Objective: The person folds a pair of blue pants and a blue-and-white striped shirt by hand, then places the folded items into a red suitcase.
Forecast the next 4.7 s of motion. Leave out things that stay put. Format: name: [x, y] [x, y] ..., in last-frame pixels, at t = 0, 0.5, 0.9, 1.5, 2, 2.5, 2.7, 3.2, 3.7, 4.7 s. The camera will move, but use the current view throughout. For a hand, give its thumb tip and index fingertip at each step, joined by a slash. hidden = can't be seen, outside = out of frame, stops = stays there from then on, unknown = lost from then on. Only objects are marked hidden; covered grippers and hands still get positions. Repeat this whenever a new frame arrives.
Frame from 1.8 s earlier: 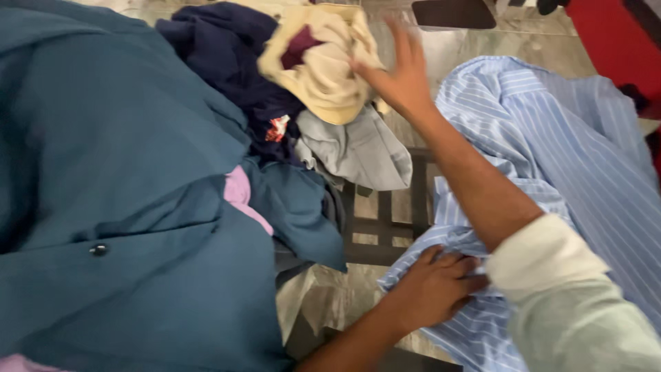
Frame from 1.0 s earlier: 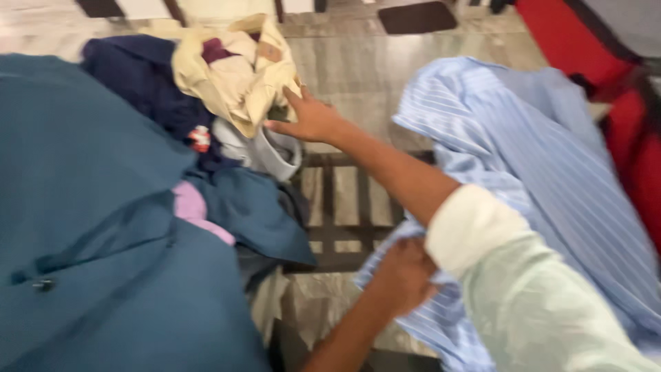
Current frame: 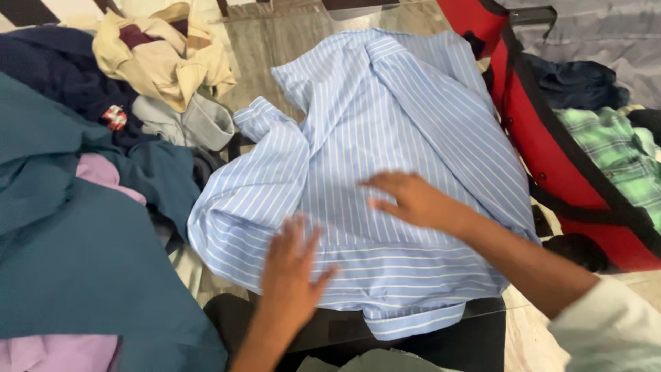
blue-and-white striped shirt: [377, 181] [381, 165] [371, 162] [370, 174] [396, 170] [401, 176] [397, 176] [395, 184] [397, 183] [405, 155]
left hand: [334, 265]/[313, 226] [358, 271]/[351, 254] [360, 269]/[353, 258] [354, 285]/[337, 255] [348, 290]/[339, 264] [324, 272]/[291, 246] [320, 282]/[305, 247] [347, 311]/[350, 276] [355, 315]/[359, 281] [376, 282]/[372, 275]
right hand: [370, 208]/[360, 189] [280, 108]/[288, 87] [265, 92]/[273, 74] [261, 120]/[253, 113] [523, 74]/[519, 70] [367, 254]/[349, 230] [351, 230]/[337, 223] [403, 248]/[382, 239] [372, 225]/[359, 217] [316, 54]/[314, 50]

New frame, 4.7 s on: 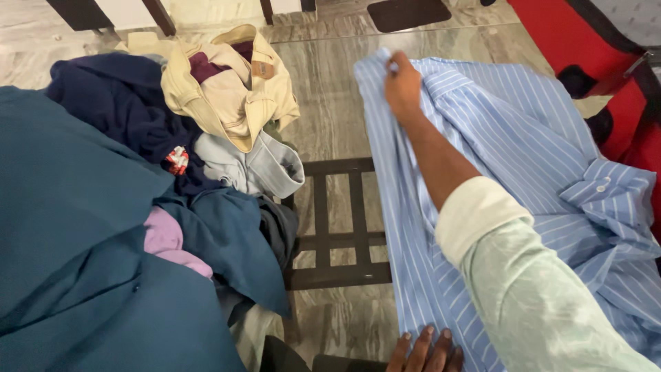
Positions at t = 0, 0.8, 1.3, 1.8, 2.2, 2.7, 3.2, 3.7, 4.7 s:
blue-and-white striped shirt: [501, 207] [509, 241] [503, 237] [497, 222] [489, 212] [505, 223] [515, 232] [513, 257] [510, 251]
left hand: [459, 361]/[454, 351] [380, 205]/[375, 186] [368, 157]/[364, 142] [376, 121]/[367, 106] [367, 98]/[351, 83] [430, 185]/[411, 153] [440, 183]/[421, 145] [432, 299]/[424, 259] [444, 285]/[425, 243]
right hand: [388, 73]/[386, 69] [445, 227]/[440, 217] [494, 242]/[478, 224] [408, 348]/[380, 335] [397, 337]/[381, 331] outside/[380, 327] outside/[391, 351] [433, 282]/[424, 241] [380, 186]/[380, 159]

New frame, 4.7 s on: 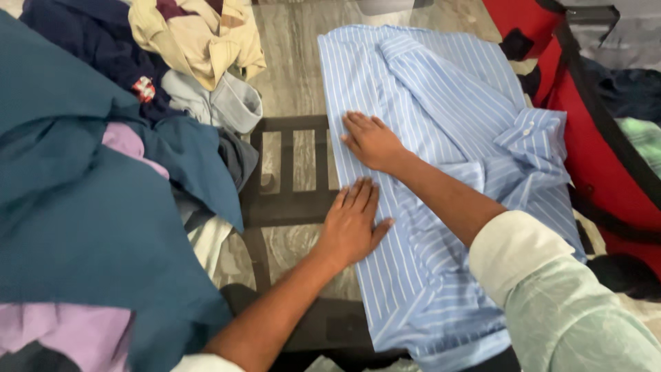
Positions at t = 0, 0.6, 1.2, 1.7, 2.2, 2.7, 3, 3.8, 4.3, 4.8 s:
blue-and-white striped shirt: [449, 191] [446, 149] [439, 151] [435, 162] [415, 131] [414, 131] [422, 142] [409, 134] [411, 136] [398, 141]
left hand: [389, 216]/[374, 181] [400, 219]/[382, 185] [399, 220]/[382, 185] [383, 209]/[364, 175] [363, 199]/[349, 167] [364, 199]/[348, 168] [356, 192]/[345, 168] [365, 192]/[361, 165] [367, 194]/[367, 170] [362, 215]/[363, 186]
right hand: [343, 141]/[345, 118] [320, 79]/[325, 61] [336, 110]/[336, 89] [337, 129]/[337, 104] [324, 104]/[329, 82] [318, 148]/[320, 119] [351, 132]/[350, 114] [609, 65]/[622, 37] [559, 23]/outside [372, 12]/outside

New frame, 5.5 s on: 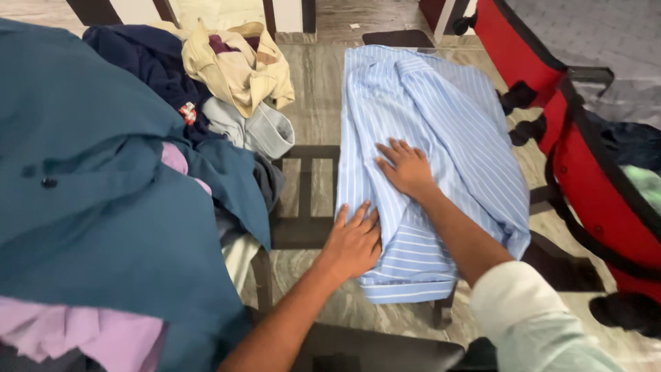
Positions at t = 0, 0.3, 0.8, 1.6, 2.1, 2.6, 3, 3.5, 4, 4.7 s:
blue-and-white striped shirt: [429, 170] [432, 184] [429, 189] [429, 177] [434, 170] [432, 164] [432, 154] [430, 147] [426, 160] [435, 192]
left hand: [380, 242]/[380, 222] [376, 259]/[377, 237] [402, 225]/[394, 195] [392, 219]/[383, 187] [393, 218]/[384, 189] [394, 219]/[385, 191] [397, 219]/[388, 191] [397, 221]/[389, 192] [394, 218]/[386, 189] [401, 243]/[392, 210]
right hand: [379, 161]/[380, 143] [376, 172]/[376, 153] [395, 150]/[402, 131] [371, 65]/[396, 57] [374, 67]/[384, 53] [359, 85]/[365, 67] [368, 74]/[364, 71] [352, 77]/[355, 55] [348, 83]/[356, 66] [371, 180]/[373, 151]

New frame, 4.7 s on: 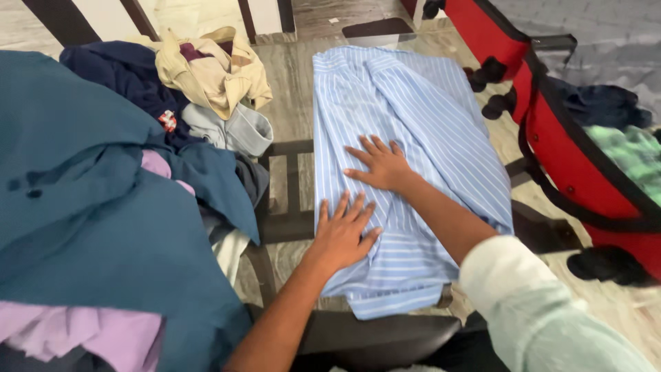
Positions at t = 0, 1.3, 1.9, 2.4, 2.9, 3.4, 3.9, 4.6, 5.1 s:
blue-and-white striped shirt: [408, 181] [394, 200] [370, 201] [355, 201] [352, 199] [346, 205] [352, 189] stops
left hand: [379, 232]/[369, 202] [425, 351]/[411, 289] [445, 280]/[442, 276] [411, 307]/[408, 305] [397, 314]/[362, 279] [357, 323]/[321, 285] [361, 303]/[330, 265] [353, 287]/[335, 244] [338, 296]/[306, 248]
right hand: [348, 175]/[348, 147] [463, 165]/[470, 154] [403, 84]/[408, 72] [289, 153]/[281, 134] [394, 155]/[386, 144] [387, 151]/[394, 130] [420, 122]/[416, 112] [413, 83]/[408, 83] [393, 91]/[387, 84]

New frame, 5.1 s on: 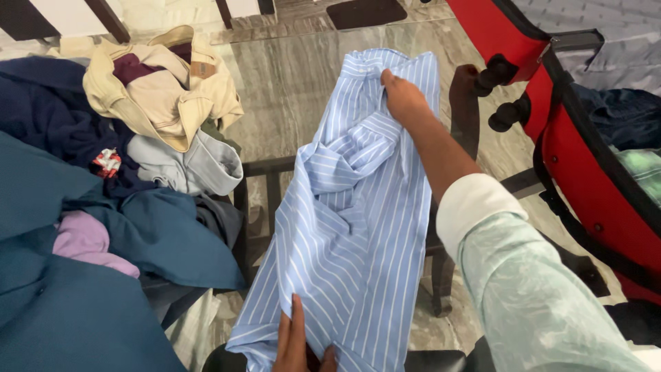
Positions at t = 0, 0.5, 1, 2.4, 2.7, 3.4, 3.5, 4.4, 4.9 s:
blue-and-white striped shirt: [351, 217] [352, 214] [350, 231] [364, 210] [359, 205] [359, 197] [357, 201] [371, 220] [378, 221]
left hand: [330, 349]/[293, 293] [380, 340]/[357, 300] [413, 347]/[389, 292] unknown
right hand: [394, 90]/[387, 82] [412, 128]/[411, 107] [399, 184]/[411, 158] [443, 75]/[452, 69] [433, 81]/[437, 69] [402, 88]/[420, 65] [403, 91]/[420, 69] [384, 263]/[384, 210] [381, 346]/[379, 286]

